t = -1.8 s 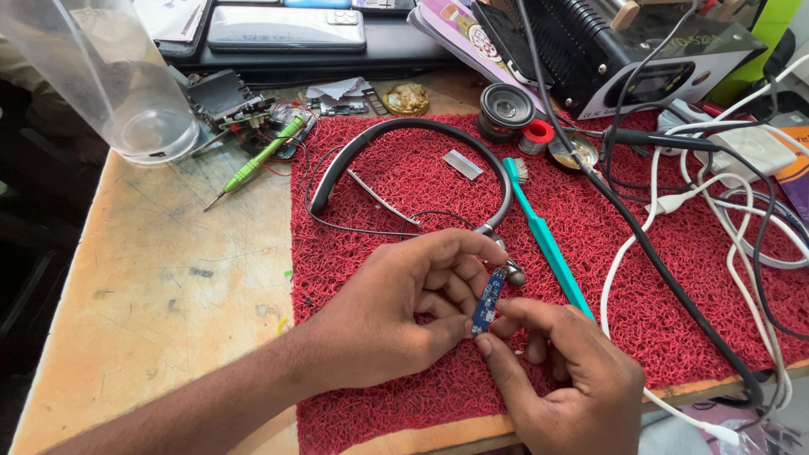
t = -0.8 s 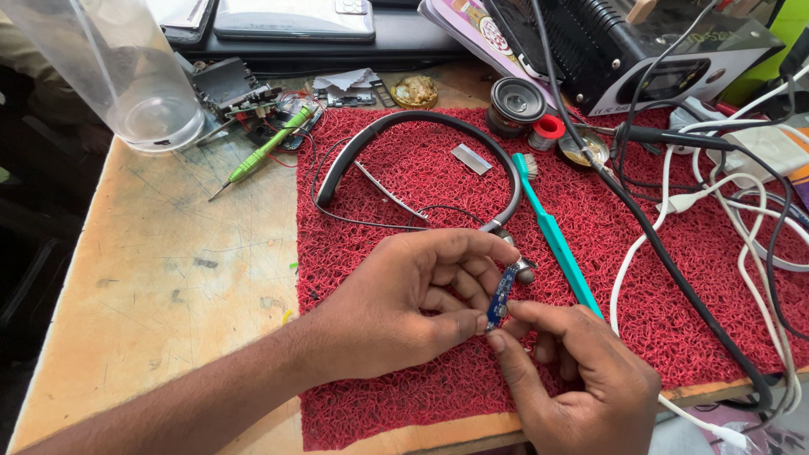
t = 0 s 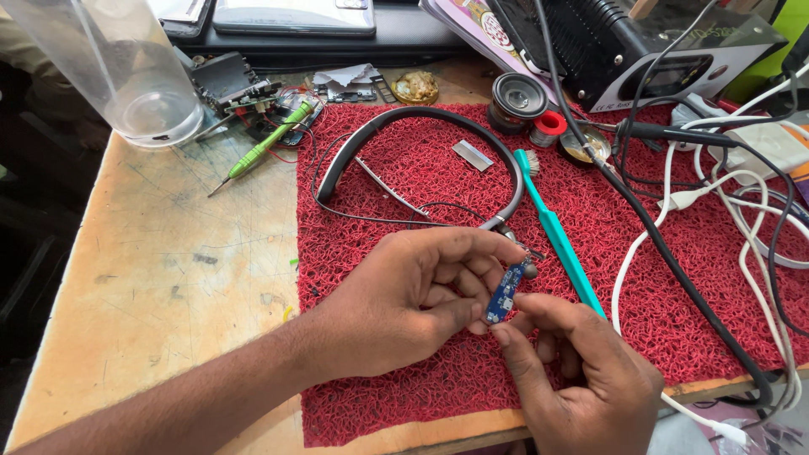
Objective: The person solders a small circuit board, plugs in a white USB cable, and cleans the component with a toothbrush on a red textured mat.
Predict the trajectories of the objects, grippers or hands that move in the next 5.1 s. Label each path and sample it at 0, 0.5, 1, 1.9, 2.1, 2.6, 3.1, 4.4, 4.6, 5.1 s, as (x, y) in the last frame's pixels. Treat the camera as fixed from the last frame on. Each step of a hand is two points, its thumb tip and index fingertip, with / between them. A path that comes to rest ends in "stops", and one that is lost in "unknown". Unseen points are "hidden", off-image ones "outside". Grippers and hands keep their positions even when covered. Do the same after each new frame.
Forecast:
left hand: (469, 312)/(520, 260) (474, 314)/(519, 260) (472, 311)/(518, 257) (462, 323)/(524, 264) (463, 322)/(524, 267) (462, 321)/(523, 267) (459, 319)/(521, 262) (470, 317)/(518, 241) (469, 316)/(516, 242) (475, 316)/(520, 249)
right hand: (504, 328)/(526, 298) (499, 327)/(524, 298) (496, 327)/(521, 298) (490, 331)/(517, 304) (487, 330)/(514, 306) (487, 331)/(515, 307) (488, 331)/(515, 305) (494, 328)/(520, 302) stops

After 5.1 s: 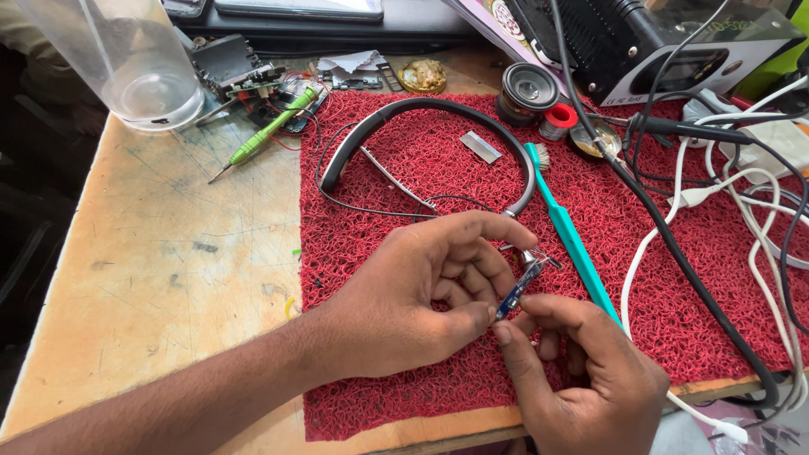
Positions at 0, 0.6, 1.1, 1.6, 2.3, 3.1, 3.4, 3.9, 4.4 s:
white USB cable: (670, 216) (670, 216) (670, 216) (670, 216) (670, 216) (663, 212) (717, 232) (718, 253) (727, 249)
left hand: (484, 313)/(531, 246) (479, 311)/(528, 249) (475, 307)/(528, 247) (478, 312)/(529, 249) (474, 319)/(530, 257) (494, 307)/(520, 240) (498, 304)/(524, 236) (491, 297)/(522, 243) (492, 298)/(517, 241)
right hand: (504, 327)/(531, 303) (503, 326)/(530, 304) (500, 326)/(527, 304) (503, 327)/(529, 305) (500, 329)/(527, 306) (727, 438)/(723, 423) (796, 403)/outside (548, 337)/(555, 313) (540, 334)/(547, 311)

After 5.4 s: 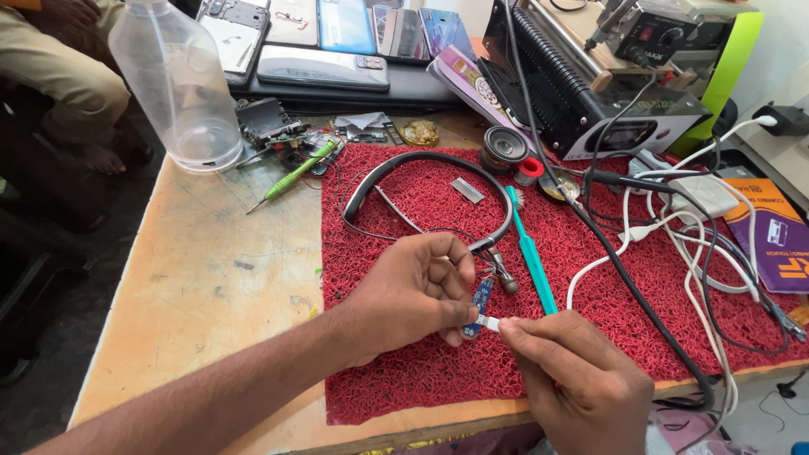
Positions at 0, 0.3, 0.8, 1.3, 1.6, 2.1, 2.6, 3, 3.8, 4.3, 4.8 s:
white USB cable: (621, 249) (622, 249) (628, 245) (629, 246) (631, 247) (645, 246) (645, 248) (664, 239) (659, 250) (661, 237) (657, 230)
left hand: (475, 311)/(469, 284) (475, 313)/(449, 293) (472, 313)/(435, 300) (472, 314)/(435, 299) (473, 314)/(435, 299) (473, 315)/(439, 296) (472, 313)/(471, 298) (473, 312)/(474, 297) (474, 315)/(477, 298) (463, 306)/(471, 283) (469, 311)/(478, 285)
right hand: (515, 344)/(508, 319) (511, 348)/(503, 325) (507, 351)/(501, 329) (504, 349)/(499, 329) (506, 346)/(499, 326) (492, 336)/(499, 326) (486, 344)/(494, 318) (482, 340)/(491, 318) (486, 342)/(488, 311) (755, 141)/(765, 113) (756, 124)/(737, 125)

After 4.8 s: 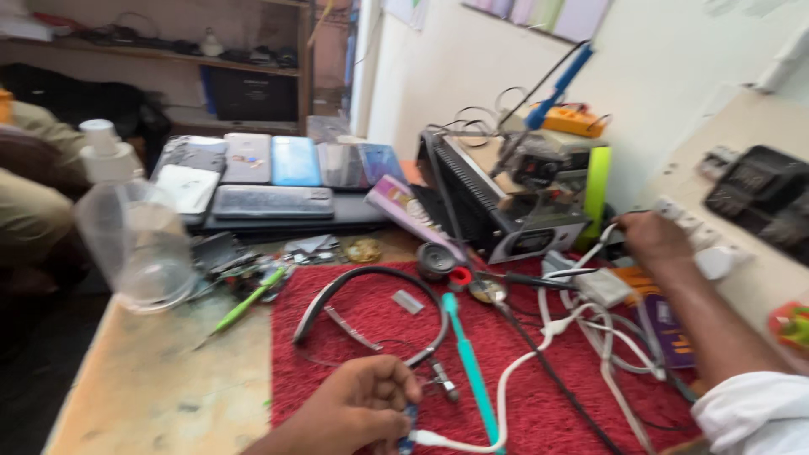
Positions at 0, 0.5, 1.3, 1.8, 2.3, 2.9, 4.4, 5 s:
small blue circuit board: (410, 427) (410, 423) (411, 420) (411, 426) (411, 424) (412, 425) (441, 407) (486, 376)
left hand: (408, 428)/(415, 400) (407, 425)/(416, 396) (407, 413)/(416, 380) (413, 410)/(416, 387) (413, 411)/(415, 389) (411, 410)/(417, 384) (415, 429)/(427, 404) (419, 424)/(424, 405)
right hand: (628, 226)/(617, 226) (664, 246)/(671, 244) (618, 274)/(626, 254) (453, 400)/(462, 363) (447, 404)/(439, 367) (443, 399)/(439, 359) (443, 419)/(452, 400) (487, 384)/(488, 369)

